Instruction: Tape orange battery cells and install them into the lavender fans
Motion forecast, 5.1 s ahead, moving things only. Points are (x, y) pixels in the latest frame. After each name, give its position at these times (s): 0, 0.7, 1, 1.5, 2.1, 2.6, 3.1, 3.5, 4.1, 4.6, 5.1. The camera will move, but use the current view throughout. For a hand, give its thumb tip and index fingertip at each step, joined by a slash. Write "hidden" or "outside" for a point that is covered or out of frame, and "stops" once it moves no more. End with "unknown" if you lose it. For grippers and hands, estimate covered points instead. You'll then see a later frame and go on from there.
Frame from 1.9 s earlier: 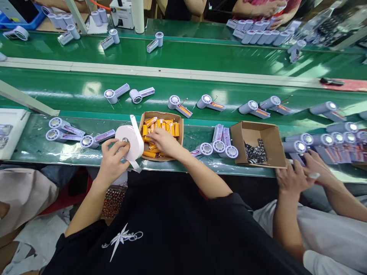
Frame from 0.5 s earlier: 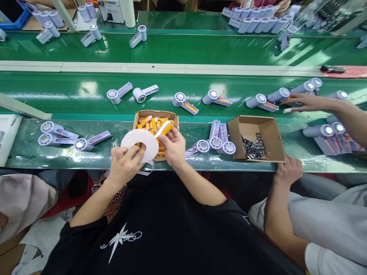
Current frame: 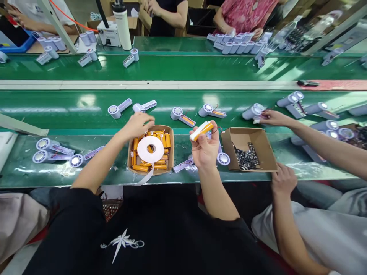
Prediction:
white tape roll: (151, 149) (151, 149) (151, 149) (151, 149) (151, 149) (151, 149) (152, 147) (122, 146) (128, 159) (137, 172) (137, 162)
orange battery cell: (203, 131) (192, 114) (165, 102) (164, 108) hidden hidden (205, 111) stops
lavender handheld fan: (144, 106) (152, 108) (155, 109) (158, 110) (162, 112) (167, 107) (198, 110) stops
lavender handheld fan: (119, 108) (119, 108) (119, 108) (119, 108) (119, 108) (127, 114) (117, 143) stops
left hand: (153, 125)/(154, 123) (145, 115)/(152, 111) (152, 112)/(152, 111) (155, 114)/(158, 113) (162, 103)/(161, 101) (125, 125)/(128, 120) (143, 156)/(153, 152) (117, 160)/(125, 153) (125, 173)/(130, 165) (127, 183)/(138, 176) (124, 173)/(142, 169)
right hand: (197, 133)/(206, 121) (187, 116)/(193, 102) (161, 104)/(162, 97) (163, 113)/(161, 107) (162, 116)/(160, 110) (172, 120)/(169, 110) (166, 140)/(163, 137) (130, 197)/(138, 201) (148, 163)/(147, 157) (157, 164)/(155, 164) (152, 170)/(152, 164)

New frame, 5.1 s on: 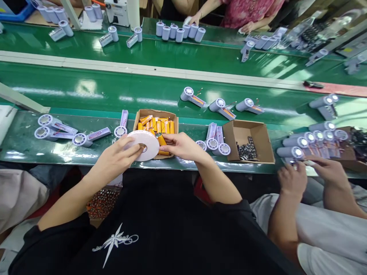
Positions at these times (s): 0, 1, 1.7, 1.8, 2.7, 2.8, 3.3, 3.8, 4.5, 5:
white tape roll: (142, 145) (157, 147) (154, 147) (154, 147) (154, 147) (154, 147) (154, 147) (154, 147) (153, 147) (141, 140)
orange battery cell: (162, 142) (172, 145) (183, 156) (182, 155) (163, 90) (154, 89) (153, 94) (154, 100) (184, 99) (184, 99)
lavender handheld fan: (122, 125) (122, 125) (124, 121) (122, 119) (141, 105) (143, 104) (146, 103) (149, 102) (179, 96) (179, 96)
left hand: (129, 153)/(147, 151) (168, 149)/(171, 143) (130, 124)/(127, 124) (129, 125)/(124, 125) unknown
right hand: (158, 151)/(158, 146) (165, 151)/(163, 141) (175, 166)/(175, 151) (177, 166)/(176, 151) (160, 101)/(161, 88) (151, 98)/(151, 86) (152, 101)/(151, 94) (155, 106)/(153, 102) (173, 115)/(168, 111) (141, 180)/(138, 179)

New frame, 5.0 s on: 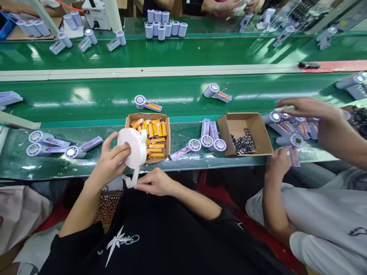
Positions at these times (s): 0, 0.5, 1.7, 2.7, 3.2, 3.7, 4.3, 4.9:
white tape roll: (131, 147) (123, 153) (144, 151) (152, 148) (152, 148) (152, 148) (149, 140) (20, 146)
orange battery cell: hidden hidden (163, 149) (211, 140) (142, 98) (139, 107) (160, 107) (160, 107)
lavender handheld fan: (83, 148) (83, 148) (83, 148) (88, 145) (133, 106) (135, 106) (154, 105) (154, 105)
left hand: (125, 157)/(130, 153) (117, 164)/(126, 155) (138, 158)/(147, 154) (89, 147)/(94, 144) (134, 108)/(133, 108) (138, 102)/(138, 103) (142, 151)/(149, 146) (85, 154)/(59, 143)
right hand: (135, 188)/(133, 187) (151, 151)/(147, 150) (160, 150)/(161, 146) (211, 141)/(218, 133) (141, 102)/(141, 95) (140, 112)/(139, 110) (168, 139)/(166, 137) (138, 146)/(140, 142)

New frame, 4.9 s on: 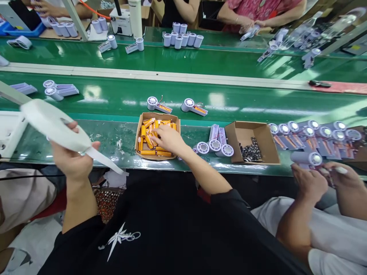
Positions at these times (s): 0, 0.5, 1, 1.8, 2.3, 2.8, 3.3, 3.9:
white tape roll: (56, 125) (136, 144) (149, 148) (163, 141) stops
orange battery cell: hidden (161, 131) (163, 139) (216, 146) (208, 144) (195, 98) (157, 98) (164, 100)
lavender handheld fan: (63, 136) (63, 136) (63, 136) (64, 137) (61, 137) (145, 102) (152, 103) (157, 102)
left hand: (104, 142)/(83, 129) (130, 153)/(140, 147) (142, 152)/(152, 151) (93, 135)/(91, 130) (73, 137)/(68, 139) (144, 102)/(144, 104) (152, 98)/(151, 101) (157, 100)/(156, 96)
right hand: (149, 142)/(150, 139) (157, 137)/(157, 127) (159, 146)/(156, 134) (216, 151)/(233, 149) (208, 153)/(223, 149) (190, 115)/(192, 108) (156, 106)/(154, 102) (163, 107)/(159, 103)

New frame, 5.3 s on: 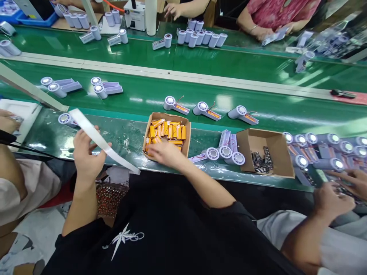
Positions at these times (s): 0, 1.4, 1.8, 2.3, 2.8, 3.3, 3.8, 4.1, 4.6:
white tape roll: hidden (156, 148) (160, 147) (163, 145) stops
orange battery cell: hidden (202, 137) (192, 144) (209, 137) (202, 138) (189, 142) (212, 126) (188, 88) (169, 100)
lavender handheld fan: (107, 90) (107, 90) (107, 90) (107, 90) (107, 90) (107, 90) (151, 96) (160, 102) (164, 102)
right hand: (146, 156)/(143, 153) (187, 142)/(178, 135) (176, 148)/(171, 141) (191, 130)/(184, 128) (178, 147)/(179, 132) (174, 153)/(172, 143) (195, 141)/(191, 131) (174, 104)/(172, 92) (165, 109)/(162, 101)

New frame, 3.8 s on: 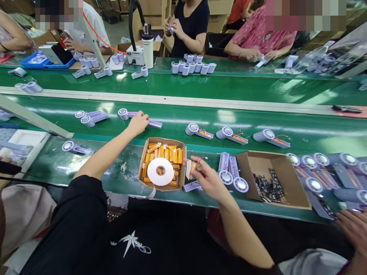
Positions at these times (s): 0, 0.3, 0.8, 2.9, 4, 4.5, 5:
white tape roll: (161, 171) (161, 171) (161, 171) (113, 159) (152, 172) (162, 164) (179, 190)
orange battery cell: (193, 167) (171, 125) (162, 129) (216, 136) stops
orange battery cell: hidden hidden hidden hidden (169, 170) (205, 150) (228, 144)
lavender handheld fan: (147, 122) (155, 128) (158, 130) (210, 132) stops
left hand: (144, 126)/(147, 126) (154, 130)/(154, 130) (159, 127)/(159, 128) (114, 176)/(115, 165) (141, 179)/(152, 181) (160, 180)/(169, 173) (168, 189)/(181, 190)
right hand: (189, 169)/(186, 157) (168, 130)/(166, 120) (161, 133)/(159, 125) (147, 170)/(145, 165) (166, 175)/(170, 175) (199, 155)/(199, 146) (223, 147)/(218, 141)

